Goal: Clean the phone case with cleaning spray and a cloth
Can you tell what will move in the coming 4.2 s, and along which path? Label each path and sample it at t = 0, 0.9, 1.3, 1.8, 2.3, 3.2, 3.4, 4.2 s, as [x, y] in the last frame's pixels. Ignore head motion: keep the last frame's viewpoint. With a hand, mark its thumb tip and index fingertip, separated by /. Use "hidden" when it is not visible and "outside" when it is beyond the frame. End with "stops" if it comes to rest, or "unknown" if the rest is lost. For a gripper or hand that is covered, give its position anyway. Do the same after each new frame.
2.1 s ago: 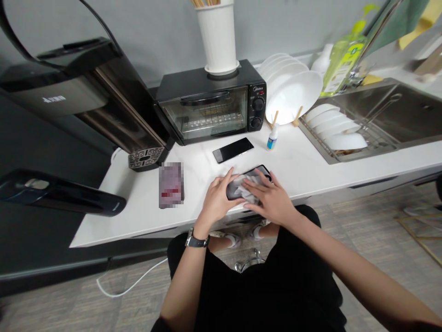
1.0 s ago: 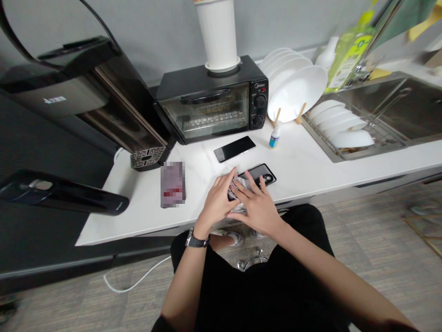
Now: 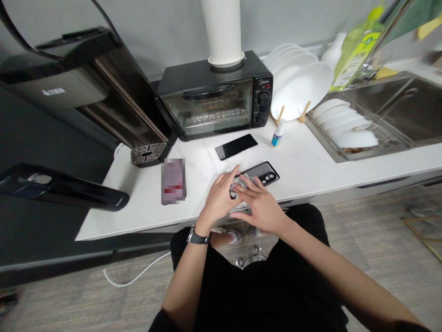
light gray cleaning cloth: [240, 191] [266, 172] [254, 177] [244, 182] [241, 186] [249, 181] [250, 181] [243, 188]
right hand: [233, 214]/[235, 189] [262, 184]/[263, 171] [259, 188]/[254, 174] [244, 193]/[240, 181] [239, 197]/[237, 186] [249, 202]/[247, 185] [255, 191]/[252, 178] [240, 210]/[240, 188]

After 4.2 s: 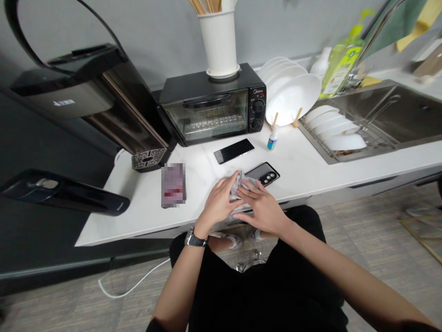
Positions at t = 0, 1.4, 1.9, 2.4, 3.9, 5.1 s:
gray phone in black-edged case: [256, 180] [253, 180] [253, 182] [241, 173] [252, 176] [249, 178]
light gray cleaning cloth: [240, 190] [262, 168] [266, 177] [290, 165] [236, 185] [255, 171]
left hand: [244, 200]/[239, 171] [245, 201]/[239, 171] [244, 195]/[237, 171] [232, 183]/[230, 175] [232, 191]/[236, 193] [238, 186]/[240, 182]
right hand: [238, 212]/[237, 190] [257, 184]/[255, 172] [268, 177]/[267, 180] [297, 159]/[296, 162] [244, 194]/[234, 183] [261, 175]/[256, 165]

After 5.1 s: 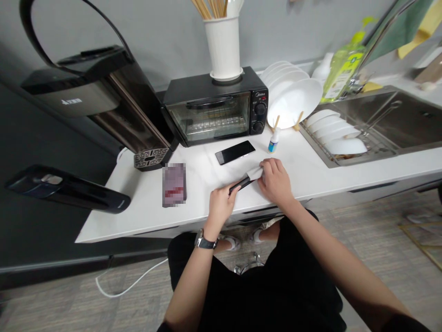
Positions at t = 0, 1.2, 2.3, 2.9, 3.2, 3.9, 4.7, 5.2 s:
light gray cleaning cloth: [256, 172] [237, 183] [254, 169] [244, 176] [258, 167] [253, 171] [255, 168] [230, 186]
left hand: [238, 187]/[241, 183] [229, 193]/[235, 192] [238, 187]/[239, 187] [237, 187]/[238, 189] [238, 186]/[239, 185] [238, 186]/[240, 184] [238, 187]/[239, 187] [231, 190]/[236, 192]
right hand: [262, 176]/[257, 166] [237, 206]/[223, 188] [258, 179]/[257, 161] [257, 188]/[246, 172] [255, 189]/[256, 163] [256, 179]/[259, 160] [261, 180]/[262, 160] [240, 205]/[229, 188]

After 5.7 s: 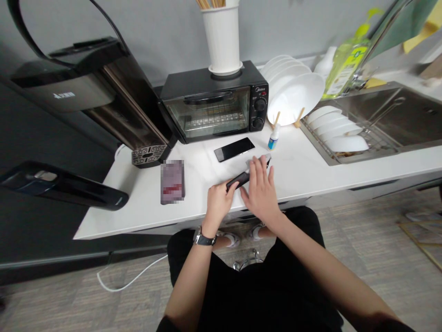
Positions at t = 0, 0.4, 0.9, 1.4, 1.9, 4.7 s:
light gray cleaning cloth: [256, 164] [242, 171] [233, 170] [237, 180] [260, 167] [240, 173]
left hand: [235, 183]/[237, 184] [236, 184]/[237, 185] [231, 183]/[234, 189] [232, 187]/[234, 192] [237, 184]/[237, 184] [228, 190]/[232, 188]
right hand: [243, 187]/[249, 162] [259, 183]/[247, 168] [230, 204]/[232, 178] [243, 194]/[237, 174] [264, 175]/[264, 159] [229, 200]/[219, 185]

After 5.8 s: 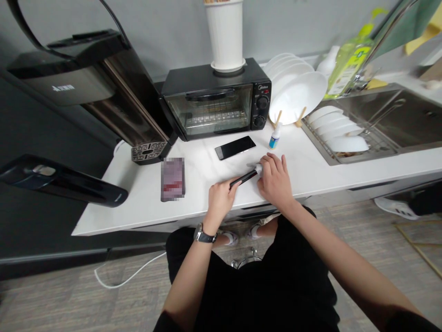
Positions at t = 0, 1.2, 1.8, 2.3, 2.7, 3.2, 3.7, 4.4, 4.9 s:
light gray cleaning cloth: [259, 169] [253, 170] [242, 176] [235, 180] [259, 168] [251, 172] [232, 183] [231, 185] [258, 167]
left hand: [238, 182]/[240, 179] [236, 182]/[238, 180] [235, 183]/[236, 186] [227, 190]/[231, 191] [238, 182]/[240, 179] [237, 183]/[238, 182] [227, 189]/[232, 193] [229, 189]/[234, 193] [237, 178]/[237, 179]
right hand: [263, 177]/[258, 163] [261, 178]/[252, 164] [253, 183]/[243, 169] [234, 197]/[224, 181] [262, 178]/[257, 162] [256, 181]/[250, 163] [232, 206]/[225, 181] [231, 209]/[221, 185] [265, 177]/[257, 158]

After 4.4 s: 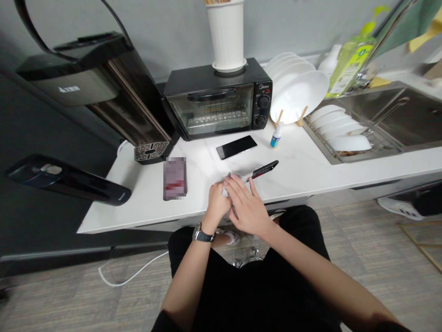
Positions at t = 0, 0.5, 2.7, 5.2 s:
gray phone in black-edged case: [255, 174] [248, 173] [245, 171] hidden
light gray cleaning cloth: [233, 184] [259, 166] [242, 166] [239, 173]
left hand: [230, 189]/[235, 192] [238, 177]/[238, 178] [250, 168]/[248, 177] [251, 172]/[251, 175]
right hand: [232, 208]/[222, 184] [266, 176]/[258, 157] [245, 168]/[231, 162] [247, 173]/[234, 159]

